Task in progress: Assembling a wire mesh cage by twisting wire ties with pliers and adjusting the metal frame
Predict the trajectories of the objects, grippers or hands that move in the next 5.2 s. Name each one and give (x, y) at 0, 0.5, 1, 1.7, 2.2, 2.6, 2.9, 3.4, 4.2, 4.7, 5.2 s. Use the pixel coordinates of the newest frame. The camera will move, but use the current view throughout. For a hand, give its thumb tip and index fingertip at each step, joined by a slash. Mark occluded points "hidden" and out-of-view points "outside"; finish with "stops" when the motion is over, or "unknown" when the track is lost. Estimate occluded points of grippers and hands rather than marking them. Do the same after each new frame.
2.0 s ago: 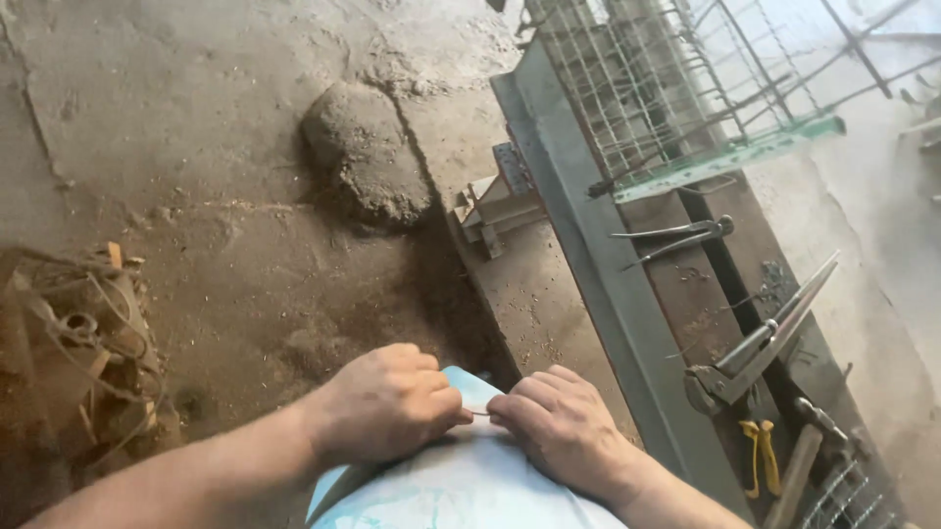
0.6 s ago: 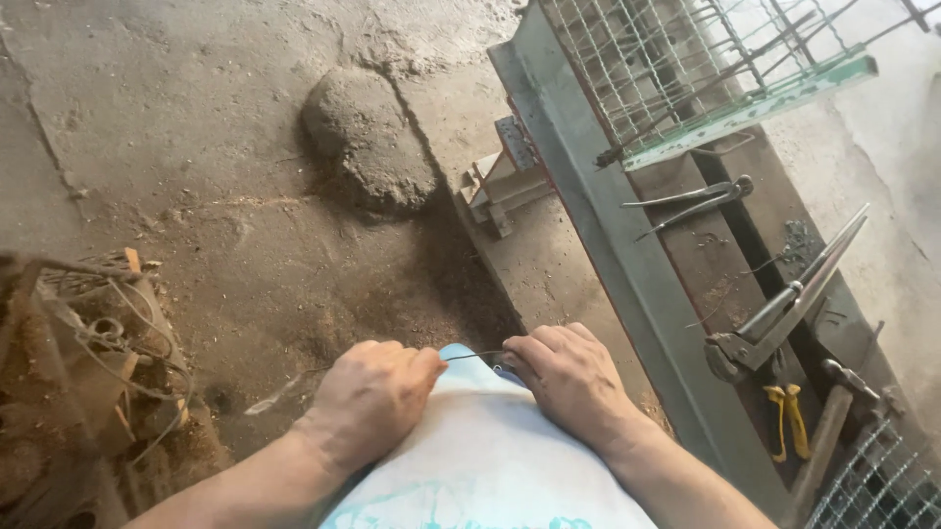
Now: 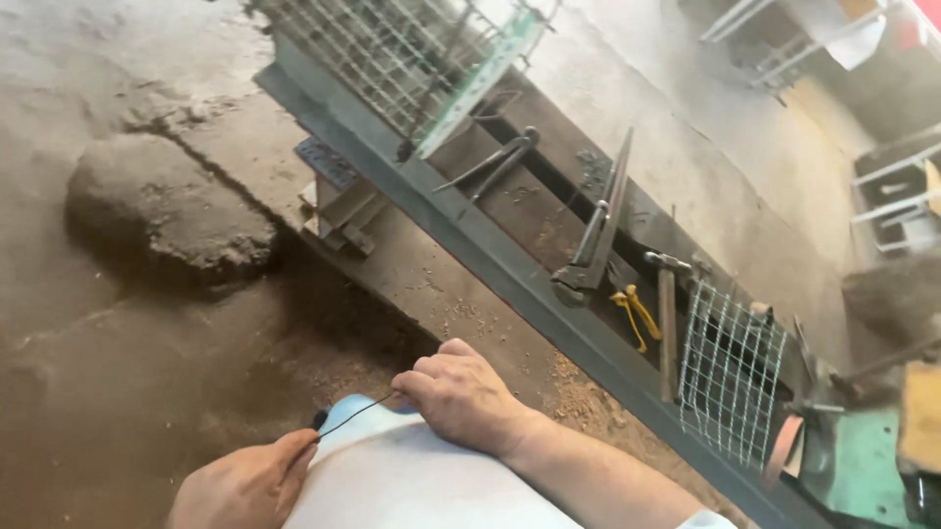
yellow-handled pliers: (629, 306) (629, 306) (631, 298) (639, 299) (675, 308) (669, 304) (643, 311) (617, 300) (609, 314) (600, 315) (598, 313)
thin dark tie wire: (354, 414) (468, 317) (583, 261) (663, 230) (656, 238) (654, 229) (657, 232) (682, 243) (631, 247) (628, 255) (625, 248)
left hand: (308, 455)/(309, 435) (420, 364)/(420, 351) (551, 295)/(552, 282) (636, 260)/(636, 250) (643, 257)/(645, 246) (657, 259)/(656, 247) (661, 260)/(659, 249) (659, 273)/(657, 264) (636, 295)/(633, 286) (625, 298)/(620, 287) (622, 296)/(620, 284)
right hand: (399, 391)/(398, 385) (596, 318)/(618, 288) (640, 315)/(654, 289) (669, 322)/(648, 302) (706, 327)/(667, 305) (703, 311)/(655, 290) (653, 322)/(641, 317) (637, 312)/(625, 308) (640, 326)/(618, 295) (642, 332)/(616, 286) (638, 328)/(612, 284)

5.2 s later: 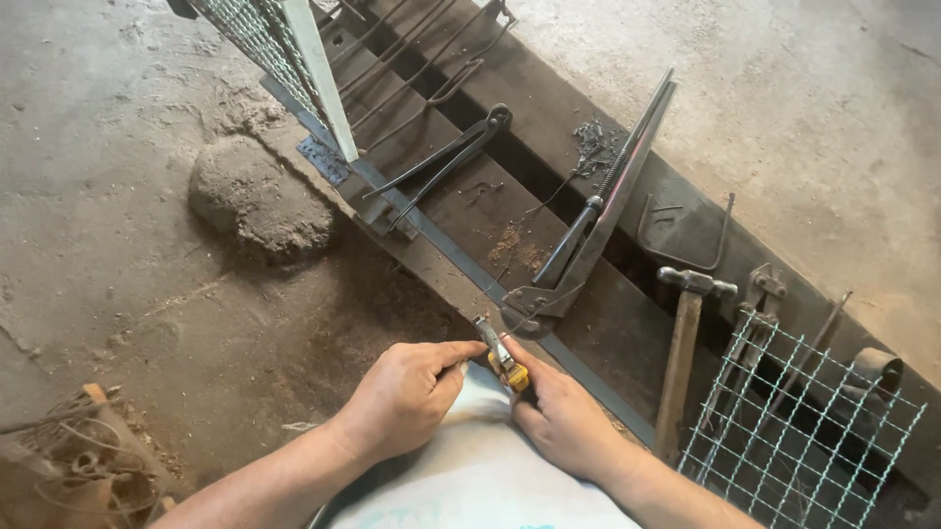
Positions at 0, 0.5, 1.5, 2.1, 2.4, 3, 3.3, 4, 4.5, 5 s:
yellow-handled pliers: (507, 366) (515, 372) (506, 358) (505, 359) (509, 360) (507, 357) (516, 359) (532, 352) (603, 311) (615, 323)
thin dark tie wire: (491, 298) (491, 297) (501, 289) (509, 288) (506, 291) (511, 293) (515, 304) (501, 313) (485, 291) (520, 337)
left hand: (458, 372)/(483, 347) (466, 373)/(490, 351) (501, 341)/(499, 326) (501, 342)/(498, 331) (502, 339)/(501, 333) (499, 338)/(502, 336) (504, 354)/(511, 337) (471, 356)/(488, 318) (466, 328)/(479, 323) (495, 357)/(499, 351)
right hand: (519, 406)/(505, 335) (507, 409)/(504, 396) (513, 391)/(511, 348) (505, 383)/(507, 355) (509, 382)/(513, 363) (523, 387)/(516, 343) (539, 380)/(526, 332) (570, 373)/(550, 323) (603, 341)/(622, 300) (556, 326)/(536, 320)

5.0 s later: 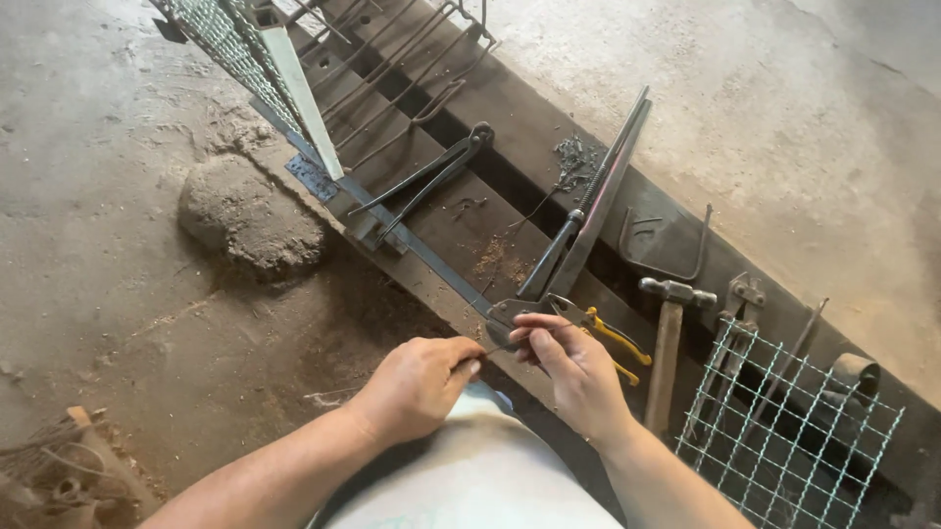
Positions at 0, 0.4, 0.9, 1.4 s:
thin dark tie wire: (503, 345) (534, 344) (568, 394) (646, 394)
left hand: (478, 366)/(483, 360) (478, 410)/(486, 411) (535, 387)/(534, 388) (524, 324)/(529, 330)
right hand: (537, 334)/(519, 329) (523, 344)/(515, 371) (588, 412)/(578, 400) (616, 400)/(598, 415)

